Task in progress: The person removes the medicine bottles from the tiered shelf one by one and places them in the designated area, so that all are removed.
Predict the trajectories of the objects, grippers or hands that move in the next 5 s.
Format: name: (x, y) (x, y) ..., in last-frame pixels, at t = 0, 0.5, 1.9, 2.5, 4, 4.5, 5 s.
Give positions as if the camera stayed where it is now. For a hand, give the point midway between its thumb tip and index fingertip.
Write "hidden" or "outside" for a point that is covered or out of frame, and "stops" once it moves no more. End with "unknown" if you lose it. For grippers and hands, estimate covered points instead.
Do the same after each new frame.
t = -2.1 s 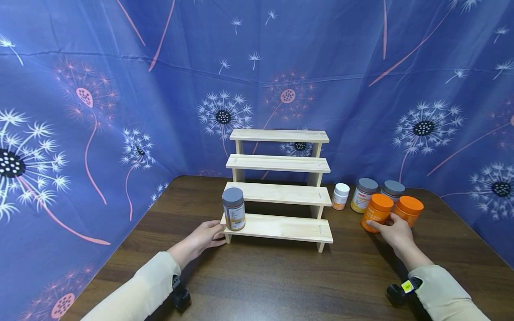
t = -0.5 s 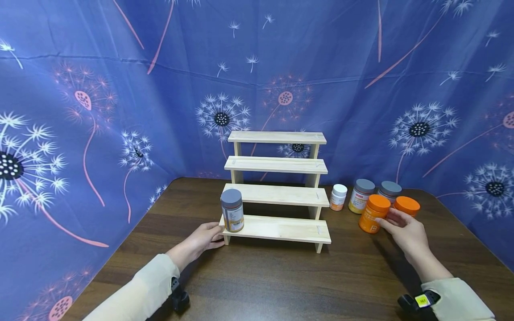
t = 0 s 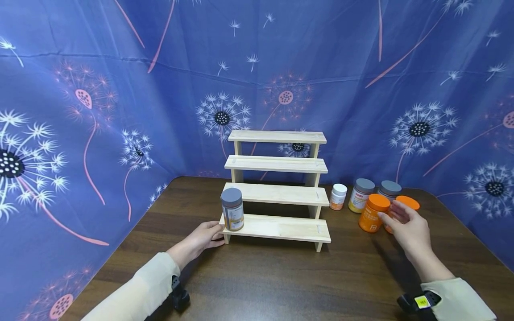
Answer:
right hand: (394, 207) (391, 201) (345, 199) (318, 200) (264, 205) (246, 211) (233, 214)

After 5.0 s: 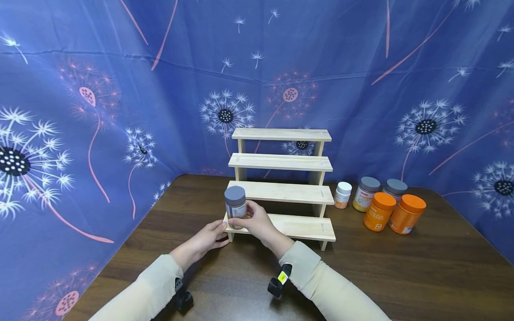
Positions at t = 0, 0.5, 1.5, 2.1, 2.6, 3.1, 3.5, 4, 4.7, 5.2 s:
clear medicine bottle with gray lid: (236, 208) (236, 209) (239, 209) (242, 210) (250, 210) (262, 211) (274, 211) (287, 211) (308, 211) (323, 211)
right hand: (237, 212) (235, 215) (238, 214) (241, 216) (250, 216) (261, 217) (273, 217) (287, 215) (309, 214) (324, 213)

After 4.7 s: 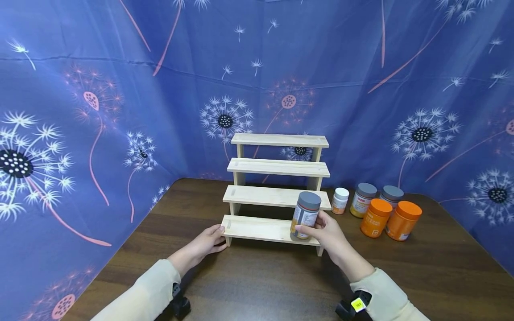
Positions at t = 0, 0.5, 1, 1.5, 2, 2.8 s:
clear medicine bottle with gray lid: (305, 216) (320, 216) (335, 213) (349, 209) (349, 211) (346, 215)
right hand: (306, 218) (321, 218) (337, 215) (350, 211) (350, 213) (350, 216)

